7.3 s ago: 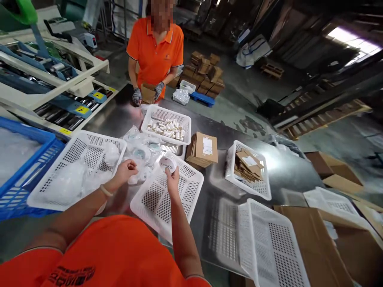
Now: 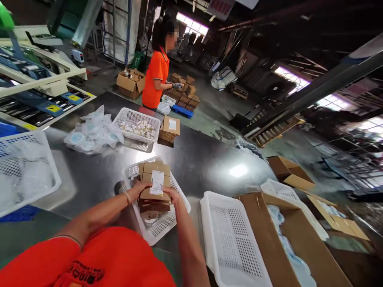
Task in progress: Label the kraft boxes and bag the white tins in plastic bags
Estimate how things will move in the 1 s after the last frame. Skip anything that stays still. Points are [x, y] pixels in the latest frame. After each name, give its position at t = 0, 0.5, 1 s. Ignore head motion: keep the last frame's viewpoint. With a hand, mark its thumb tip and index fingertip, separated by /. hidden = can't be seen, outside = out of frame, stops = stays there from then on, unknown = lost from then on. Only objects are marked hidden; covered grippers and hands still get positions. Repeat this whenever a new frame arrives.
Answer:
stack of flat kraft boxes: [155, 183] [98, 178] [104, 186]
right hand: [161, 189]/[161, 184] [98, 200]/[111, 184] [100, 201]/[121, 179]

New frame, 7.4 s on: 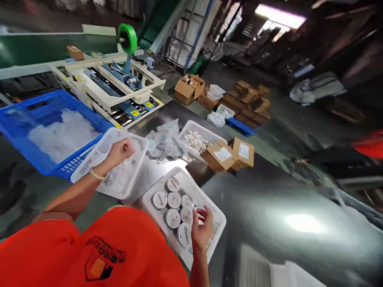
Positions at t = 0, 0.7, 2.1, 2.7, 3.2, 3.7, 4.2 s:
clear plastic bag: [124, 165] [163, 195] [209, 225] [216, 226] stops
clear plastic bag: hidden hidden hidden [129, 163] [168, 185] [171, 190] [174, 192]
left hand: [135, 152]/[129, 152] [157, 183]/[164, 184] [148, 162]/[150, 159] [143, 147]/[139, 147] [162, 186]/[164, 186] unknown
right hand: [193, 211]/[199, 207] [173, 196]/[174, 197] [220, 217]/[221, 220] [182, 190]/[182, 190] [178, 185]/[179, 191] [179, 191]/[182, 185] [190, 200]/[193, 200]

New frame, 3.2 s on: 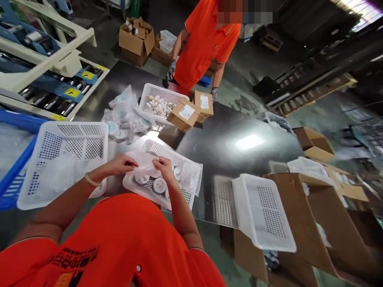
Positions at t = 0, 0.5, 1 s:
clear plastic bag: [142, 163] [148, 165] [152, 165]
right hand: [152, 159]/[156, 163] [155, 164]/[158, 156] [169, 166]/[172, 163]

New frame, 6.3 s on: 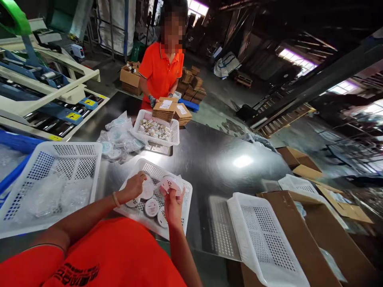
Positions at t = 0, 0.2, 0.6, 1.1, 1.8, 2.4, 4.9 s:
clear plastic bag: [172, 186] [157, 184] [160, 189] [161, 198] [169, 187] [163, 192] hidden
white round tin: [171, 187] [156, 184] [159, 188] [155, 203] [165, 190] [160, 195] hidden
clear plastic bag: hidden hidden hidden hidden hidden [77, 195] [150, 186]
right hand: [169, 186]/[171, 181] [156, 188]/[157, 183] [156, 197]/[158, 182] [166, 189]/[169, 193] [173, 187]/[172, 187] [171, 188]/[171, 180] [153, 191]/[155, 194]

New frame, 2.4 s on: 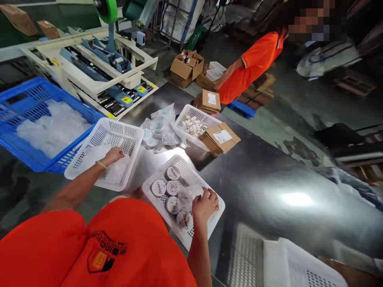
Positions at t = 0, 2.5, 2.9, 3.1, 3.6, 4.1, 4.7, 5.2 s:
clear plastic bag: [117, 168] [180, 186] [177, 191] [175, 195] [173, 192] [171, 195] [181, 191] [176, 198]
white round tin: hidden [198, 229] [198, 229] [198, 229] [195, 228] [188, 203] [198, 213] [182, 206]
left hand: [124, 153]/[121, 151] [181, 195]/[175, 188] [180, 184]/[174, 182] [167, 180]/[169, 182] [159, 183]/[169, 180] [165, 191]/[174, 189] [181, 177]/[184, 175] [175, 193]/[176, 189]
right hand: [201, 196]/[202, 188] [183, 193]/[183, 196] [180, 191]/[180, 198] [178, 213]/[180, 211] [183, 214]/[187, 208] [172, 198]/[175, 192] [194, 201]/[189, 198] [196, 195]/[202, 190]

